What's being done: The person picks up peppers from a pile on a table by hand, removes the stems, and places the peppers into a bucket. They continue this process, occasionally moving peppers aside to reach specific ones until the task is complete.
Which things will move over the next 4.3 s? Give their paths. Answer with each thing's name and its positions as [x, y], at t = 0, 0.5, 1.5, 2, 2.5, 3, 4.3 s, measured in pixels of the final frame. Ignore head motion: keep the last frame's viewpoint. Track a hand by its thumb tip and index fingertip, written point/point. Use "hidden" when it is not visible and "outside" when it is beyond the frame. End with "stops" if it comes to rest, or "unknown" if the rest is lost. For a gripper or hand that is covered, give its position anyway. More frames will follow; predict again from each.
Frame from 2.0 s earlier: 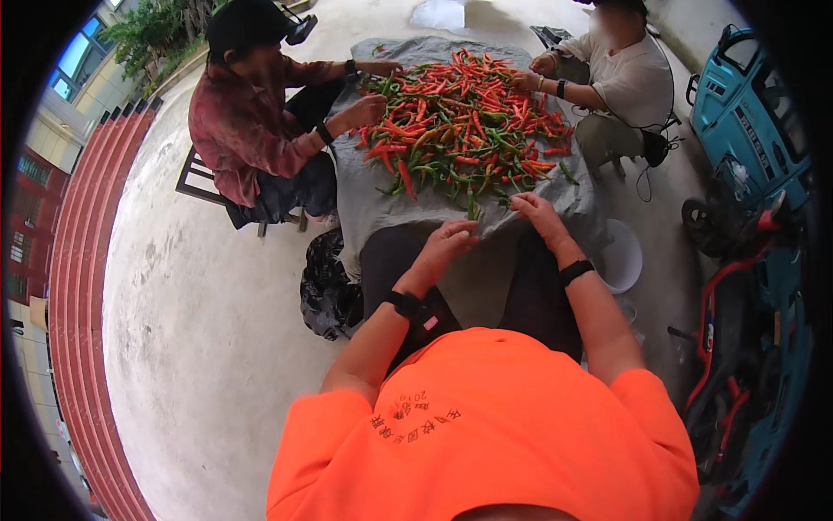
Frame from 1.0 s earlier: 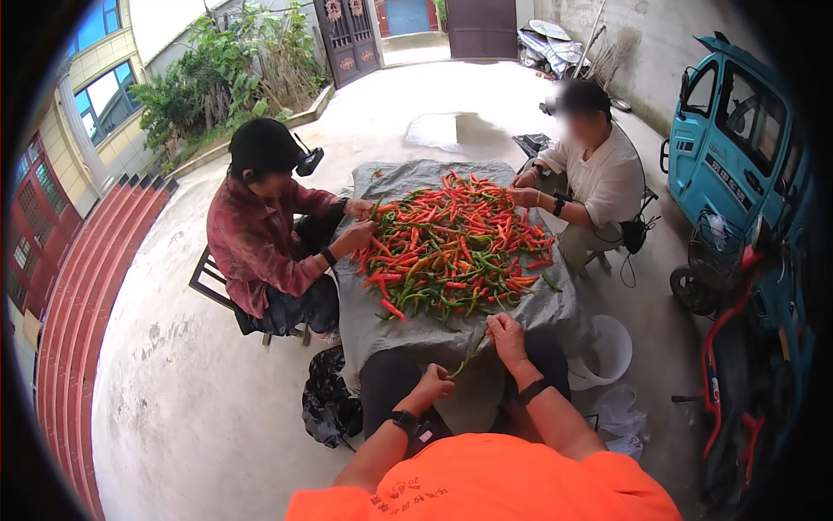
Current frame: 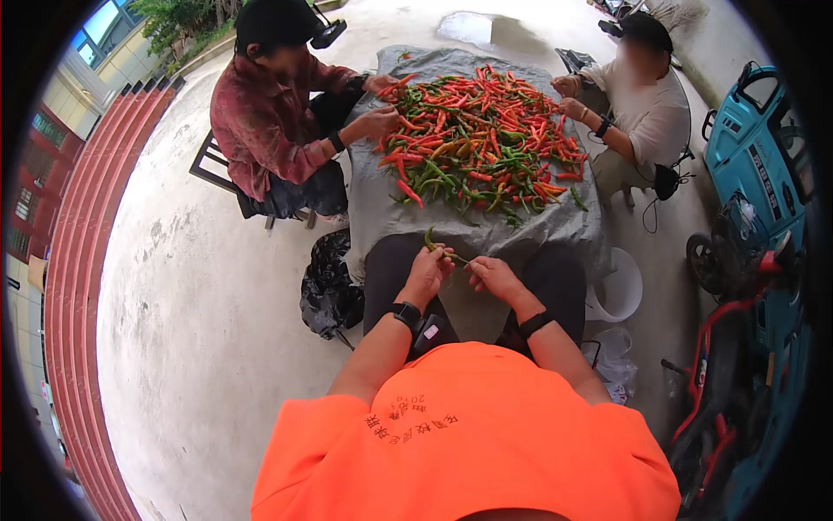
long green chili pepper: [440, 249] [512, 211] hidden hidden hidden hidden hidden
curved green chili pepper: hidden hidden hidden hidden [454, 192] [482, 251] [485, 276]
orange-red chili pepper: hidden hidden hidden hidden [462, 206] [473, 281] [459, 263]
straight green chili pepper: hidden hidden hidden hidden [455, 199] [470, 277] [450, 287]
left hand: [439, 248]/[440, 245] [453, 255]/[454, 252] [435, 187]/[444, 164] [429, 177]/[428, 171] [459, 178]/[463, 185] [477, 263]/[483, 267] [474, 263]/[476, 269]
right hand: [472, 265]/[466, 272] [524, 201]/[518, 203] [540, 222]/[540, 226] [541, 219]/[541, 224] [538, 222]/[538, 226] [489, 247]/[487, 238] [485, 250]/[483, 252]

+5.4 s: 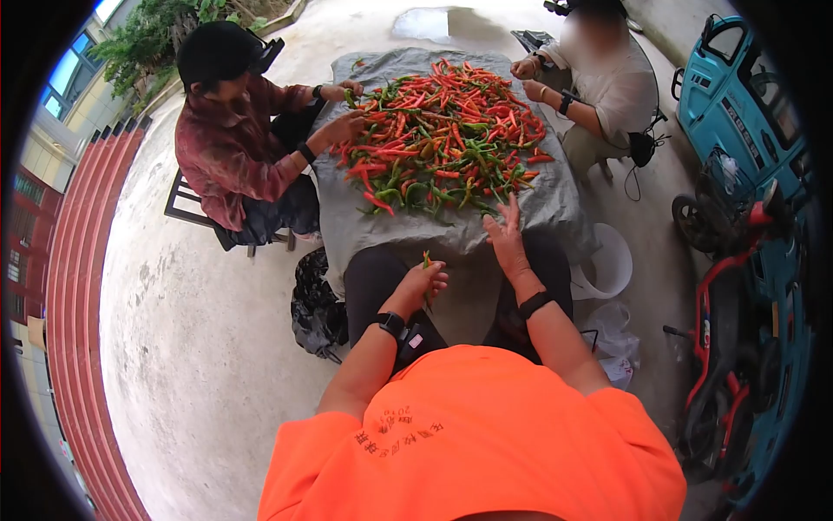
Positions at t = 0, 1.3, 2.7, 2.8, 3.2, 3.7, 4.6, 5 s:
orange-red chili pepper: [427, 271] [443, 246] hidden hidden hidden hidden hidden hidden
straight green chili pepper: [427, 294] [423, 278] [466, 251] [468, 253] [482, 210] hidden hidden hidden
red chili pepper: hidden hidden hidden hidden hidden [371, 196] [424, 192] [465, 252]
small green chili pepper: hidden hidden hidden hidden hidden hidden [430, 214] [464, 274]
left hand: [438, 263]/[443, 264] [425, 253]/[434, 265] [445, 269]/[450, 273] [440, 269]/[443, 268] [440, 266]/[439, 260] [400, 202]/[388, 195] [422, 215]/[422, 206] [456, 273]/[461, 267]
right hand: [491, 215]/[495, 205] [463, 248]/[464, 251] [483, 228]/[478, 236] [479, 230]/[475, 239] [500, 216]/[489, 216] [488, 219]/[476, 221] [486, 214]/[477, 216] [472, 234]/[467, 240]

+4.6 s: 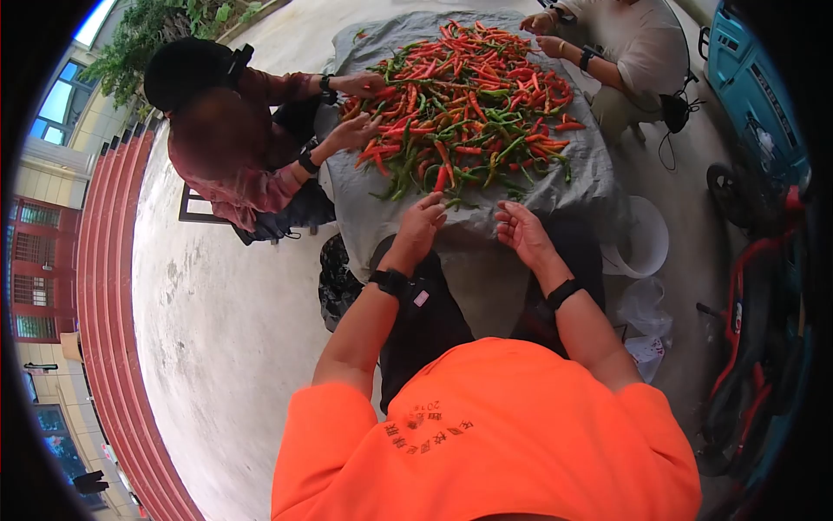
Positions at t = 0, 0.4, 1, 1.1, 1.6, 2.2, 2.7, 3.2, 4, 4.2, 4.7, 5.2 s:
red chili pepper: [441, 180] [490, 246] [474, 302] [473, 302] [488, 272] hidden hidden hidden hidden hidden hidden hidden
small green chili pepper: [450, 203] [490, 269] hidden hidden hidden [472, 275] [469, 271] [479, 299] [423, 216] [424, 215] hidden hidden
left hand: [440, 206]/[441, 194] [481, 270]/[487, 261] [482, 279]/[481, 278] [482, 278]/[480, 278] [479, 271]/[480, 270] [466, 260]/[457, 250] [464, 254]/[463, 250] [479, 270]/[479, 270] [402, 206]/[398, 202] [412, 209]/[404, 197] [429, 171]/[429, 155] [438, 162]/[429, 150]
right hand: [512, 204]/[503, 204] [497, 225]/[493, 231] [475, 266]/[475, 268] [477, 258]/[477, 258] [483, 251]/[486, 254] [500, 182]/[499, 170] [468, 255]/[472, 256] [475, 258]/[477, 259] [489, 238]/[486, 240] [486, 239]/[483, 240] [481, 230]/[477, 233] [480, 224]/[474, 228]

